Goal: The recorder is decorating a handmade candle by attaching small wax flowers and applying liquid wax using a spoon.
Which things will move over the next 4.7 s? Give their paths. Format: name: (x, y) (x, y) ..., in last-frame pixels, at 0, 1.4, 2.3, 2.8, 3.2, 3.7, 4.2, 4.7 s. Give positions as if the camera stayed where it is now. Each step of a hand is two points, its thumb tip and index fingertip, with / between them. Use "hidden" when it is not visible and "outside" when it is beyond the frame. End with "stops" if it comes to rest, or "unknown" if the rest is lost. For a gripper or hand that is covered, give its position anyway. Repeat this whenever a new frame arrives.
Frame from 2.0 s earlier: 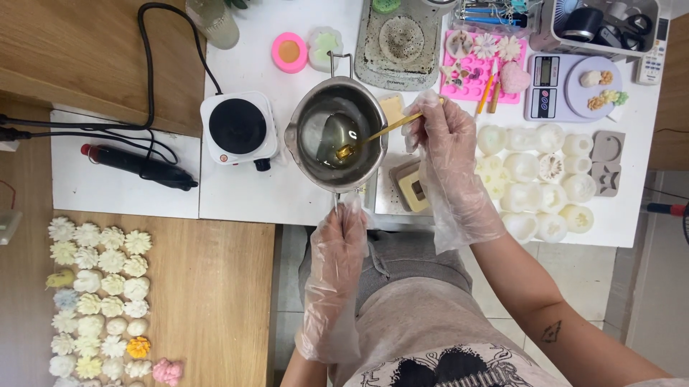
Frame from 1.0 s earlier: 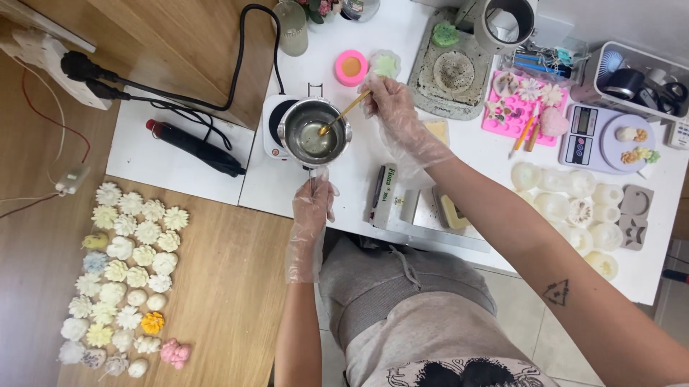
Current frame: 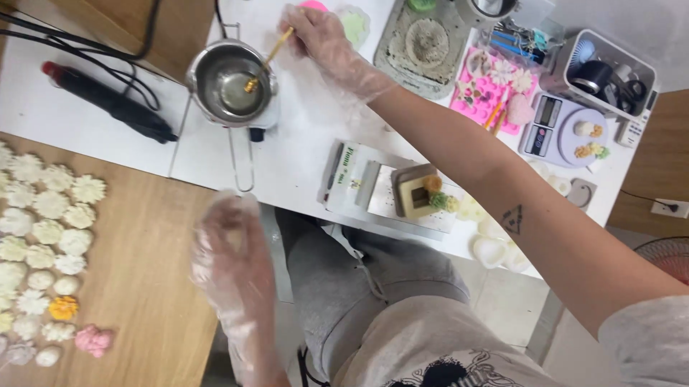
long gold spoon: (269, 59) (249, 53) (375, 102) (417, 119) (419, 117) (413, 120) stops
pale yellow wax flower: (452, 203) hidden hidden hidden (401, 260) (392, 267) stops
left hand: (256, 207)/(235, 197) (465, 216)/(467, 209) (398, 254)/(398, 254) (382, 253)/(384, 252) (384, 255)/(378, 256) (381, 268)/(369, 259) (382, 272)/(367, 256) (379, 270)/(366, 253)
right hand: (291, 10)/(285, 31) (266, 7)/(263, 26) (408, 56)/(396, 80) (452, 81)/(438, 103) (451, 83)/(439, 104) (445, 82)/(433, 104) stops

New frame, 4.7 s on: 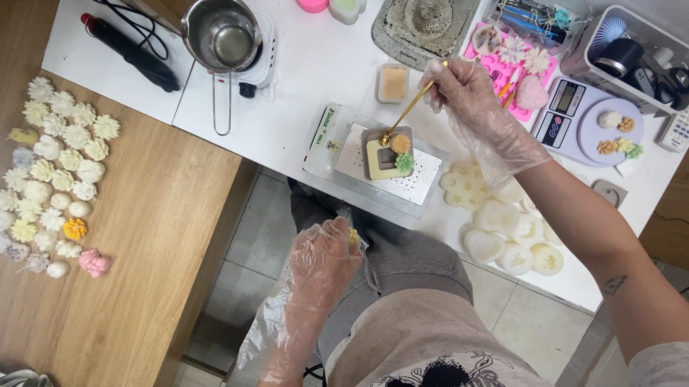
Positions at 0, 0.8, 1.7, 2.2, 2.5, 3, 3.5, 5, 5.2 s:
long gold spoon: (410, 108) (389, 94) (255, 1) stops
pale yellow wax flower: (353, 236) (350, 232) (389, 155) (393, 153) (394, 150) (395, 149) (397, 150) (392, 136) (392, 136)
left hand: (352, 248)/(341, 228) (353, 243)/(341, 223) (385, 170)/(384, 142) (388, 165)/(392, 137) (389, 167)/(387, 139) (391, 162)/(387, 143) (392, 157)/(387, 144) (340, 186)/(326, 137) (321, 186)/(309, 152)
right hand: (434, 64)/(424, 89) (424, 52)/(415, 73) (443, 41)/(440, 36) (458, 99)/(450, 98) (425, 129)/(419, 122) (421, 140)/(412, 135) (423, 141)/(414, 137) (415, 96)/(416, 81) (460, 91)/(465, 93)

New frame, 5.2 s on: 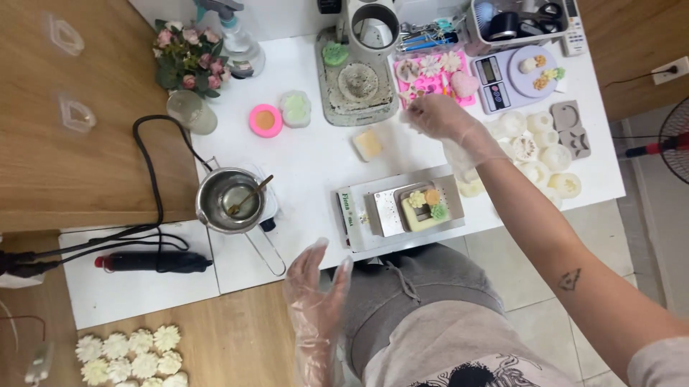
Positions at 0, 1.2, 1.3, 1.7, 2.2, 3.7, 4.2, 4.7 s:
yellow-handled craft tool: (439, 114) (424, 118) (394, 139) (380, 154) (386, 155) stops
left hand: (348, 267)/(322, 244) (324, 202)/(327, 191) (326, 196)/(335, 184) (325, 191)/(340, 182) stops
right hand: (406, 120)/(410, 117) (424, 107)/(427, 125) (393, 120)/(388, 136) (368, 155)/(371, 162) (371, 174)/(373, 170) (375, 179)/(376, 175) (371, 175)/(370, 170) (371, 176)/(371, 171)

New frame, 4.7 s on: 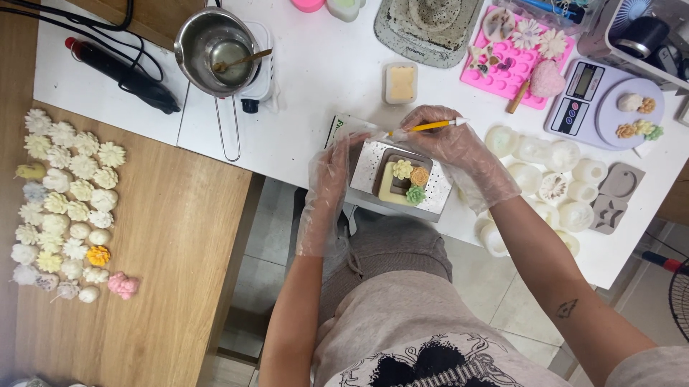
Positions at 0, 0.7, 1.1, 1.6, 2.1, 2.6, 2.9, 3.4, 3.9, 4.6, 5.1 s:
steel melting pot with wire handle: (217, 52) (217, 52) (217, 52) (217, 52) (246, 73) (253, 77) (257, 72) (246, 75) stops
yellow-handled craft tool: (428, 126) (379, 105) (275, 78) (303, 98) (321, 120) (387, 183) (542, 235) (516, 232) (488, 211) (485, 199) (481, 191)
square cream candle on grey mold: (403, 181) (403, 181) (403, 181) (403, 181) (403, 181) (403, 181) (403, 181) (403, 181) (447, 192) (451, 192) (446, 198)
green wax succulent flower: (416, 195) (416, 195) (416, 195) (416, 195) (416, 195) (416, 195) (416, 195) (416, 195) (463, 205) (469, 202) (462, 208)
pale yellow wax flower: (402, 169) (402, 169) (402, 169) (402, 169) (402, 169) (402, 169) (402, 169) (402, 169) (447, 180) (450, 179) (443, 188)
left hand: (346, 136)/(368, 138) (278, 137)/(318, 125) (167, 121)/(218, 103) (210, 130)/(222, 126) (267, 140)/(289, 142) (269, 146)/(280, 147) (266, 147)/(247, 140) (386, 207)/(359, 149) (417, 223)/(418, 163) (413, 219)/(416, 162) (411, 228)/(415, 175)
right hand: (403, 141)/(406, 134) (351, 123)/(355, 117) (248, 85)/(256, 86) (278, 90)/(289, 103) (295, 107)/(302, 120) (357, 171)/(361, 178) (519, 208)/(504, 208) (498, 216)/(503, 207) (440, 228)/(475, 200) (447, 223)/(474, 188) (448, 225)/(467, 184)

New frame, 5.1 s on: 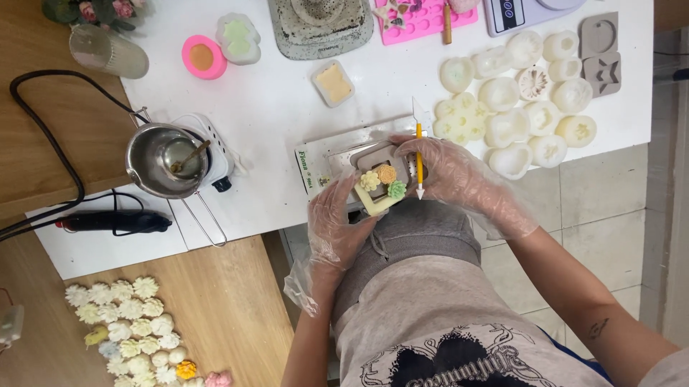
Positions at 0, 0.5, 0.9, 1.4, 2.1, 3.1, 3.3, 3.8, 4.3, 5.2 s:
yellow-handled craft tool: (419, 154) (417, 151) (419, 145) (416, 161) (425, 161) (457, 155) (462, 150) (440, 137) (436, 127) (443, 125)
green wax succulent flower: (396, 190) (398, 181) (396, 171) (391, 168) (395, 172) (429, 157) (435, 153) (417, 146) (416, 138) (418, 139)
pale yellow wax flower: (370, 181) (372, 173) (366, 166) (362, 173) (365, 175) (368, 178) (371, 176) (377, 184) (382, 180) (380, 164)
left hand: (377, 217)/(351, 174) (378, 211)/(351, 166) (382, 204)/(344, 164) (389, 204)/(337, 158) (378, 210)/(344, 151) (386, 221)/(370, 143) (390, 224)/(383, 136) (406, 212)/(346, 172) (392, 217)/(354, 168) (383, 211)/(364, 135)
right hand: (408, 199)/(402, 156) (407, 195)/(399, 150) (399, 194)/(396, 139) (379, 208)/(403, 145) (390, 205)/(408, 144) (431, 166)/(445, 142) (438, 157)/(447, 138) (422, 153)/(429, 125) (416, 142)/(420, 118) (420, 136)/(425, 116)

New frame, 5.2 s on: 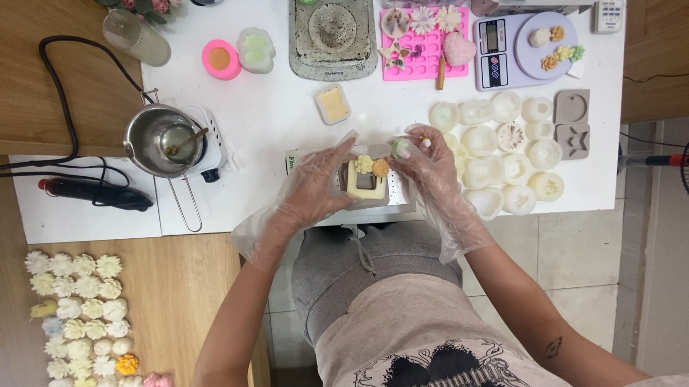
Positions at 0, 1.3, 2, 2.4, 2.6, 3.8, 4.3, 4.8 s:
steel melting pot with wire handle: (165, 141) (165, 141) (165, 141) (165, 141) (165, 141) (165, 141) (165, 141) (188, 124)
long gold spoon: (188, 141) (188, 141) (188, 141) (188, 141) (188, 141) (188, 141) (188, 141) (193, 118)
yellow-handled craft tool: (424, 141) (433, 143) (445, 138) (449, 137) (430, 134) (287, 102) (216, 90) (235, 80)
square cream candle on grey mold: (366, 180) (372, 180) (358, 184) (358, 180) (358, 180) (313, 218) (313, 218) hidden
green wax succulent flower: (402, 148) (405, 151) (414, 155) (407, 166) (395, 170) (363, 191) stops
pale yellow wax flower: (364, 163) (374, 164) (374, 180) (373, 175) (372, 175) (334, 221) (334, 221) hidden
left hand: (360, 208)/(354, 133) (389, 204)/(346, 150) (355, 210)/(359, 142) (358, 209)/(361, 139) (362, 209)/(362, 139) (175, 265)/(132, 265) (170, 223)/(152, 216) (219, 179)/(239, 188)
right hand: (404, 146)/(410, 132) (407, 157)/(418, 136) (414, 162)/(428, 140) (406, 176)/(423, 150) (393, 182)/(405, 153) (286, 140)/(282, 127) (210, 106)/(215, 93) (211, 96)/(217, 95)

